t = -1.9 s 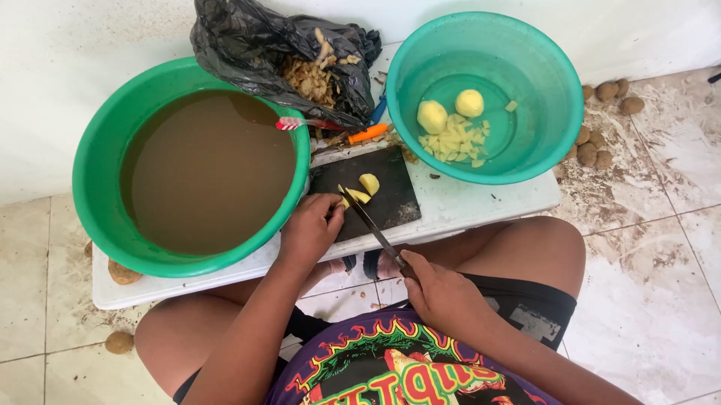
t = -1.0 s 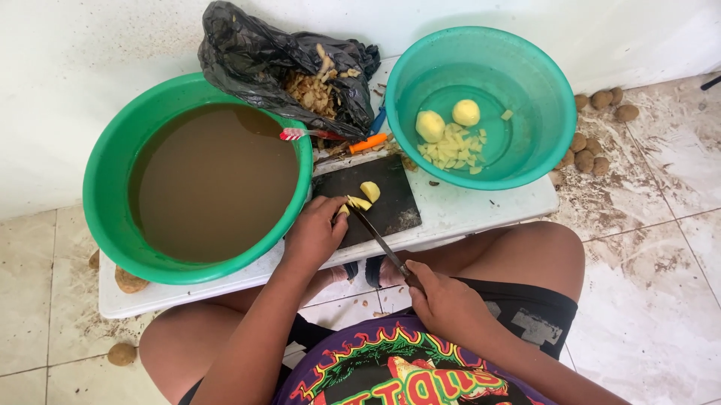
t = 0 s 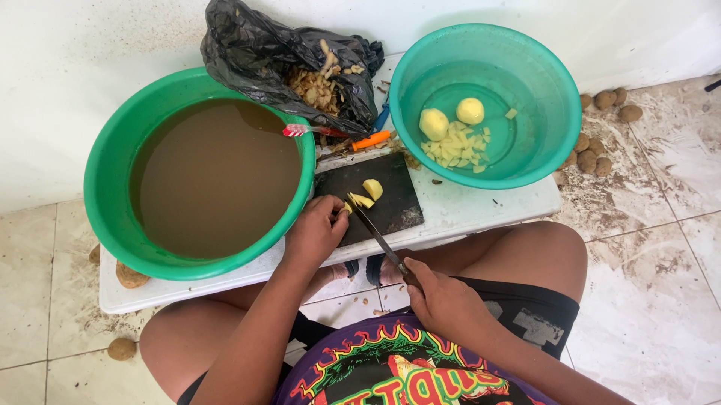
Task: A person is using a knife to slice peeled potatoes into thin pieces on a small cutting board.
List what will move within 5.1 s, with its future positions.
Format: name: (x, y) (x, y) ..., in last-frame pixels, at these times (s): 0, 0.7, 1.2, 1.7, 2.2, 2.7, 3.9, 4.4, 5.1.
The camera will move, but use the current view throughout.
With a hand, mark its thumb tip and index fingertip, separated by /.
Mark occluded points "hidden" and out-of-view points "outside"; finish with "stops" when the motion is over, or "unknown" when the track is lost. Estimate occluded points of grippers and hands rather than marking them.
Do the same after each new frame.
left hand: (342, 214)/(341, 215) (342, 213)/(339, 216) (340, 214)/(340, 214) (341, 214)/(340, 213) (342, 213)/(348, 200) (340, 215)/(340, 213) stops

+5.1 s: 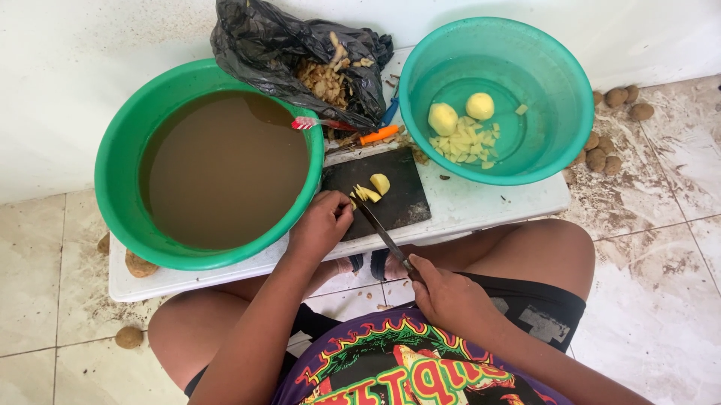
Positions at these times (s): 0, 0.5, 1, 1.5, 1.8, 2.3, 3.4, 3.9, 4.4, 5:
kitchen knife with wooden handle: (389, 241) (391, 244) (395, 243) (389, 243) (389, 244) (394, 243) (412, 246) (413, 256) (413, 255) (395, 236)
peeled potato wedge: (354, 200) (355, 199) (356, 197) (356, 199) (358, 196) (360, 194) (363, 195) (406, 169) hidden hidden
left hand: (345, 208)/(347, 212) (347, 208)/(353, 196) (346, 210)/(346, 210) (345, 209)/(346, 210) (345, 209)/(345, 212) (349, 209)/(354, 194) (353, 199)/(357, 195) (394, 176)/(396, 175) (381, 206)/(386, 188) (346, 212)/(348, 201)
right hand: (417, 287)/(414, 256) (417, 287)/(415, 256) (418, 285)/(416, 254) (414, 287)/(413, 257) (414, 287)/(414, 259) (416, 285)/(415, 254) (438, 285)/(434, 262) (435, 289)/(431, 264) (437, 289)/(431, 263) (419, 273)/(418, 250)

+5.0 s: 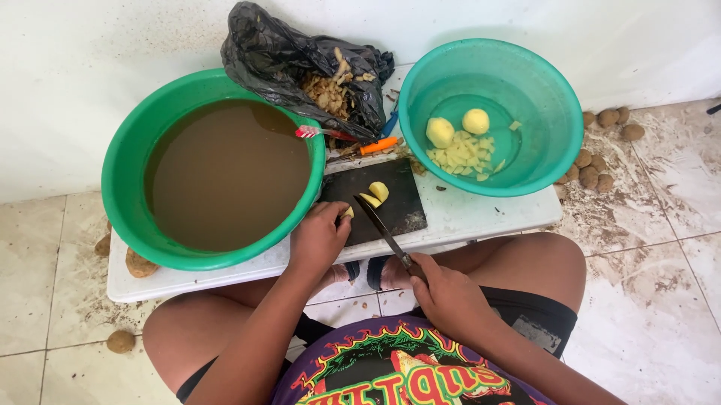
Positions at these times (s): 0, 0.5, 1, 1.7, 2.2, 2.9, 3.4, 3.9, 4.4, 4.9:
peeled potato wedge: (348, 213) (354, 202) stops

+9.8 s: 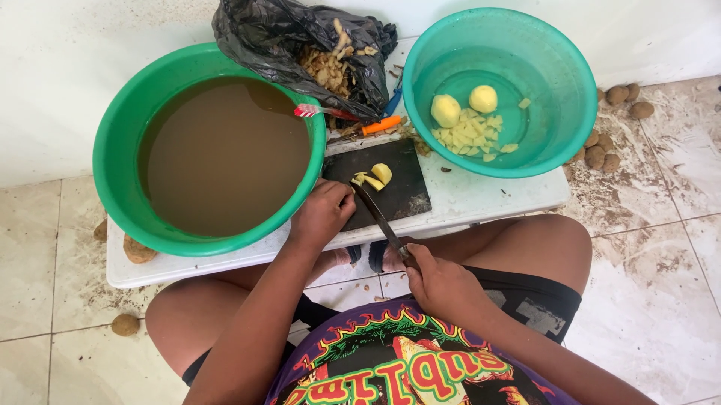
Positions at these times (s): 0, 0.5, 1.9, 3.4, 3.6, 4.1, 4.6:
kitchen knife with wooden handle: (388, 231) (389, 234) (417, 231) (386, 230) (387, 228) (471, 179) (539, 157)
left hand: (348, 193)/(348, 196) (348, 194)/(348, 197) (351, 203)/(356, 176) (351, 196)/(357, 175) (352, 196)/(362, 183) (439, 128)/(452, 127) (451, 110)/(465, 112)
right hand: (411, 271)/(411, 251) (413, 274)/(413, 256) (440, 273)/(436, 245) (409, 252)/(397, 241) (413, 248)/(398, 238) (509, 208)/(488, 192) (558, 193)/(550, 176)

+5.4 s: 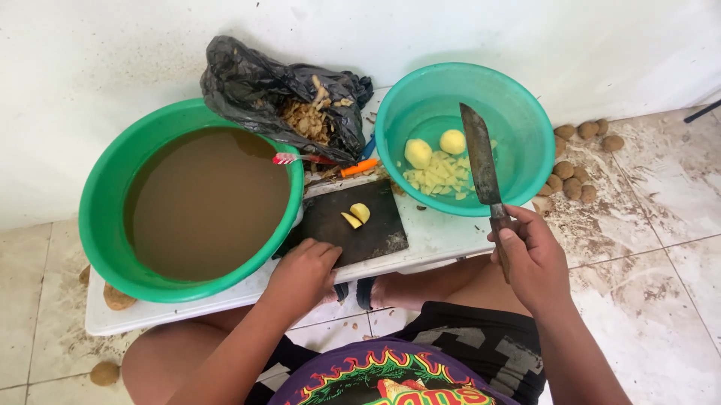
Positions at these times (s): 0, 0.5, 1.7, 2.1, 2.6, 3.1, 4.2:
kitchen knife with wooden handle: (490, 194) (506, 193) (403, 239) (378, 250) (368, 253) (372, 261) (369, 260)
peeled potato wedge: (351, 220) (351, 220) (334, 222) (333, 231) stops
left hand: (331, 274)/(339, 253) (368, 255)/(368, 253) (332, 228)/(333, 218) (332, 240)/(333, 226) stops
right hand: (509, 231)/(504, 209) (522, 230)/(517, 210) (426, 281)/(423, 251) (402, 292)/(398, 266) (389, 294)/(387, 266) (401, 307)/(397, 279) (395, 307)/(391, 278)

